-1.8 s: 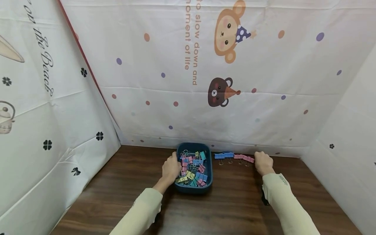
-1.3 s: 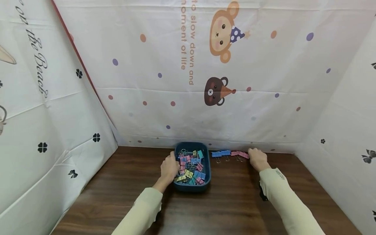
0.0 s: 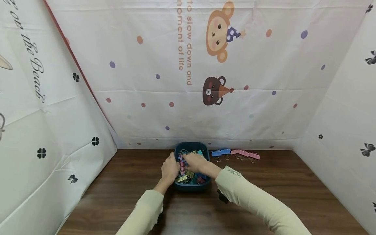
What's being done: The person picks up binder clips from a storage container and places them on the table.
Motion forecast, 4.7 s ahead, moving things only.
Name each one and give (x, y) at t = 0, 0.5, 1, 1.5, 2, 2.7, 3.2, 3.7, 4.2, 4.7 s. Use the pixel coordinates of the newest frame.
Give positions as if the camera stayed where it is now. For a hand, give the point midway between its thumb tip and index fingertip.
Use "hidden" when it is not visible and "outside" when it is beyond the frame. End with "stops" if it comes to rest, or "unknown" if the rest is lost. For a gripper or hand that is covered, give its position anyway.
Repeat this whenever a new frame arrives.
pink binder clip: (183, 169) (183, 167) (185, 167) (192, 159) (200, 147) (219, 158) (219, 162) stops
right hand: (184, 166) (182, 168) (187, 166) (191, 162) (204, 146) (221, 153) (222, 157) (223, 156) (216, 150) (204, 150)

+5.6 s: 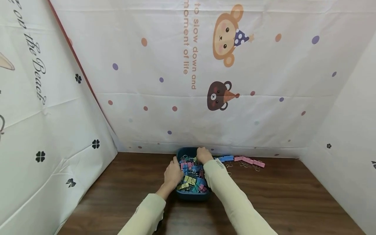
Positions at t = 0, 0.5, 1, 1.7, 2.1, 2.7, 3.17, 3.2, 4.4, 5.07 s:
teal binder clip: hidden hidden hidden (200, 155) (196, 151) hidden hidden hidden (229, 167) (231, 169)
right hand: (200, 161) (199, 157) (201, 157) (202, 154) (199, 152) (217, 151) (238, 159) (239, 160) (234, 168) (224, 155)

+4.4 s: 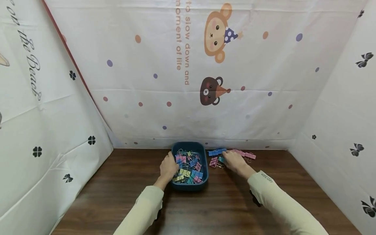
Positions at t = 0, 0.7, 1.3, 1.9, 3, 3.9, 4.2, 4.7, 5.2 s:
blue binder clip: (193, 163) (193, 163) (193, 163) hidden hidden (236, 160) (235, 164) stops
right hand: (226, 160) (217, 148) (193, 154) (190, 159) (198, 146) (233, 159) (234, 163) stops

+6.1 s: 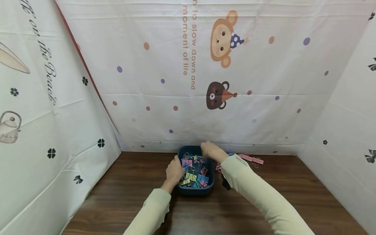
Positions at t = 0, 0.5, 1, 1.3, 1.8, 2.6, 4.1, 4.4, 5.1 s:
pink binder clip: (204, 171) hidden hidden hidden (198, 159) (247, 163) (248, 168) stops
right hand: (205, 159) (200, 169) (199, 168) (201, 169) (198, 159) (246, 160) (246, 156) (226, 149) (200, 173)

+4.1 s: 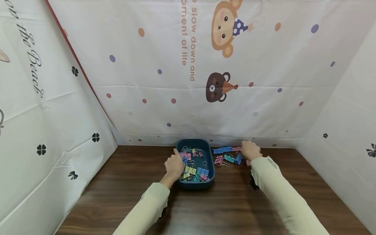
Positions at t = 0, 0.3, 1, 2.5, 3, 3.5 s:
right hand: (246, 151) (226, 144) (199, 168) (197, 158) (199, 170) (199, 168)

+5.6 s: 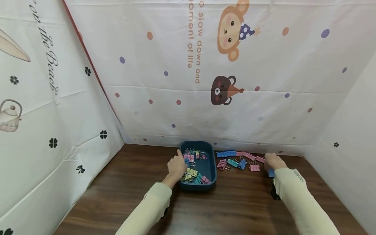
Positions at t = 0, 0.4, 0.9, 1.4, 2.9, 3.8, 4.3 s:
blue binder clip: (271, 173) (267, 170) hidden hidden (265, 165) stops
yellow binder clip: (192, 172) (192, 172) (192, 172) (192, 172) (198, 170) (202, 166) (216, 155)
right hand: (271, 168) (269, 163) (266, 161) unknown

